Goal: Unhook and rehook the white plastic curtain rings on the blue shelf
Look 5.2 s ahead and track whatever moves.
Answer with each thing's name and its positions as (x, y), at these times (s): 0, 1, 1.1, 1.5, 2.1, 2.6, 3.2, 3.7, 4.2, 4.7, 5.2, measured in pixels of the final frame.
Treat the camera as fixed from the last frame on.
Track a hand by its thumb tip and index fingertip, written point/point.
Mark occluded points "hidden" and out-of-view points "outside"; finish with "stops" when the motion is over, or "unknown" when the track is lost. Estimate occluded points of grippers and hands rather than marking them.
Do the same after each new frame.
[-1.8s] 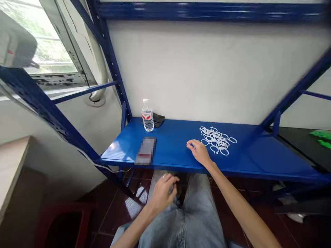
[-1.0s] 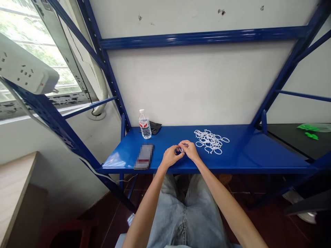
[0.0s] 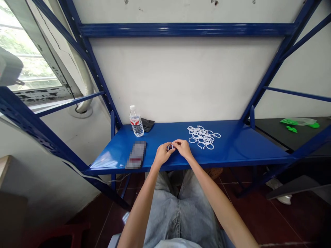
white plastic curtain ring: hidden hidden hidden (201, 146) (201, 146) (201, 146) (201, 146) (201, 145) (173, 149) (172, 149) (171, 152)
left hand: (174, 149)/(173, 145) (169, 147)/(170, 148) (167, 146)/(169, 146) (174, 150)/(176, 145) (175, 150)/(174, 142) (175, 151)/(175, 148) (170, 148)/(170, 141) (168, 147)/(170, 143) (175, 152)/(176, 145) (173, 151)/(175, 146) (172, 147)/(173, 144)
right hand: (172, 143)/(171, 145) (195, 138)/(193, 139) (193, 138)/(191, 139) (175, 148)/(176, 148) (179, 147)/(177, 145) (179, 149)/(177, 146) (184, 145)/(181, 144) (199, 147)/(197, 148) (176, 148)/(172, 148) (177, 150)/(173, 147) (174, 151)/(172, 150)

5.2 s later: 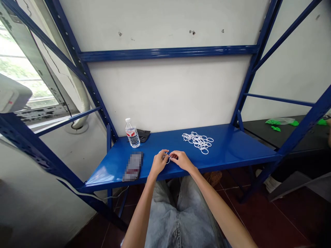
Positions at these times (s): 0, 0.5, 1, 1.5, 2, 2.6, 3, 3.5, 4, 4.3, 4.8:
left hand: (168, 155)/(169, 152) (168, 163)/(171, 150) (170, 158)/(170, 150) (171, 157)/(170, 151) (171, 157)/(170, 152) (165, 155)/(164, 148) (165, 155)/(164, 148) (165, 155)/(164, 149) stops
right hand: (171, 158)/(168, 157) (170, 158)/(168, 156) (172, 154)/(171, 155) (173, 154)/(171, 153) (173, 153)/(171, 154) (194, 151)/(196, 147) (204, 153)/(206, 148) (208, 148)/(210, 145) (212, 143)/(212, 137) (215, 141)/(211, 141) (210, 137)/(215, 138)

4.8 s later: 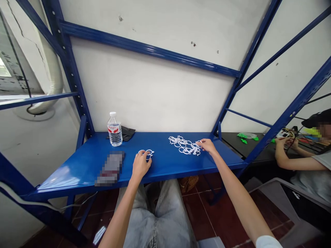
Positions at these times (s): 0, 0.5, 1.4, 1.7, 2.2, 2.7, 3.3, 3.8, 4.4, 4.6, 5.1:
white plastic curtain ring: hidden hidden hidden hidden hidden hidden hidden hidden hidden (176, 153) (162, 155)
white plastic curtain ring: hidden hidden hidden hidden hidden hidden hidden (198, 146) (193, 148) (178, 150) (163, 151)
left hand: (149, 158)/(150, 153) (149, 157)/(150, 153) (149, 157)/(150, 153) (149, 157)/(151, 153) (195, 152)/(195, 148) (190, 149)/(192, 150) (191, 151)/(192, 146) (181, 149)/(184, 144) (184, 159)/(186, 148) (168, 166)/(170, 155) (159, 158)/(160, 152)
right hand: (195, 143)/(199, 144) (195, 142)/(199, 144) (195, 143)/(197, 147) (195, 142)/(198, 146) (197, 141)/(200, 147) (202, 140)/(203, 148) (194, 147)/(193, 148) (195, 145)/(195, 147) (190, 150)/(189, 148) (176, 153)/(174, 150) (162, 151)/(161, 152)

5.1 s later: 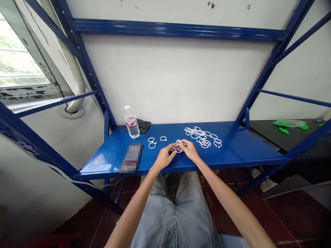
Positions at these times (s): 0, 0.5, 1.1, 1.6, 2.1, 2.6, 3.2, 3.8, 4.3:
white plastic curtain ring: (178, 148) (173, 150) (172, 150) (160, 141) (156, 138) stops
white plastic curtain ring: (179, 143) (175, 149) (176, 148) (183, 145) (175, 147) (175, 149) (175, 151) (158, 147) (156, 146)
left hand: (175, 151)/(176, 145) (171, 149)/(172, 149) (169, 150)/(171, 150) (162, 145)/(158, 139) (173, 150)/(172, 148) (172, 149)/(173, 149) (170, 151)/(171, 153) (161, 147)/(158, 140) (162, 149)/(163, 143)
right hand: (178, 144)/(177, 144) (172, 153)/(172, 147) (172, 154)/(172, 147) (179, 145)/(179, 140) (175, 150)/(171, 144) (173, 153)/(172, 146) (171, 155)/(172, 149) (180, 148)/(177, 144) (203, 143)/(201, 143)

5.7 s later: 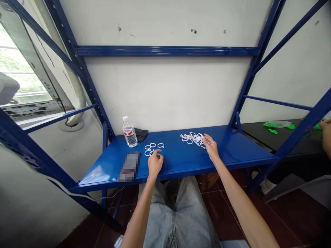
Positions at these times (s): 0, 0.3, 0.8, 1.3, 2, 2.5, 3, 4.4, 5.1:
white plastic curtain ring: (205, 138) (202, 136) (197, 139) (207, 136) (171, 154) (166, 156) (167, 156) (168, 158) (168, 159)
left hand: (161, 155)/(162, 151) (161, 155)/(163, 152) (197, 145)/(200, 144) (195, 148)/(195, 142) (174, 160)/(172, 151) (169, 159)/(169, 155) (169, 159)/(170, 155) (172, 162)/(170, 159) (172, 162)/(171, 160)
right hand: (202, 138)/(201, 139) (204, 138)/(202, 139) (199, 141)/(198, 141) (210, 137)/(208, 140) (175, 148)/(174, 155) (171, 157)/(169, 156) (172, 157)/(171, 157) stops

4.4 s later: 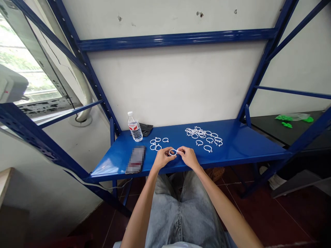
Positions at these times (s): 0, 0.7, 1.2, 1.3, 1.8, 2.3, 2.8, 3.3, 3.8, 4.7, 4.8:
white plastic curtain ring: (208, 148) (208, 148) (208, 148) (208, 148) (208, 148) (208, 148) (184, 151) (177, 155) (176, 156) (164, 149) (164, 150)
dark smartphone: (136, 160) (136, 160) (136, 160) (135, 159) (119, 159) (117, 161) stops
left hand: (177, 156)/(175, 153) (177, 156)/(176, 154) (166, 152)/(158, 140) (156, 153)/(147, 143) (127, 156)/(114, 150) (158, 155)/(158, 150) (176, 154)/(175, 145) (179, 158)/(177, 152) (179, 158)/(177, 155) (167, 150)/(159, 141) (167, 150)/(161, 142)
right hand: (178, 151)/(176, 152) (179, 151)/(177, 153) (180, 148)/(178, 149) (180, 148)/(177, 149) (181, 148)/(177, 148) (210, 152)/(212, 147) (187, 151)/(184, 149) (181, 154)/(180, 152) (182, 155)/(180, 153) (195, 145)/(192, 141) (195, 145)/(191, 142)

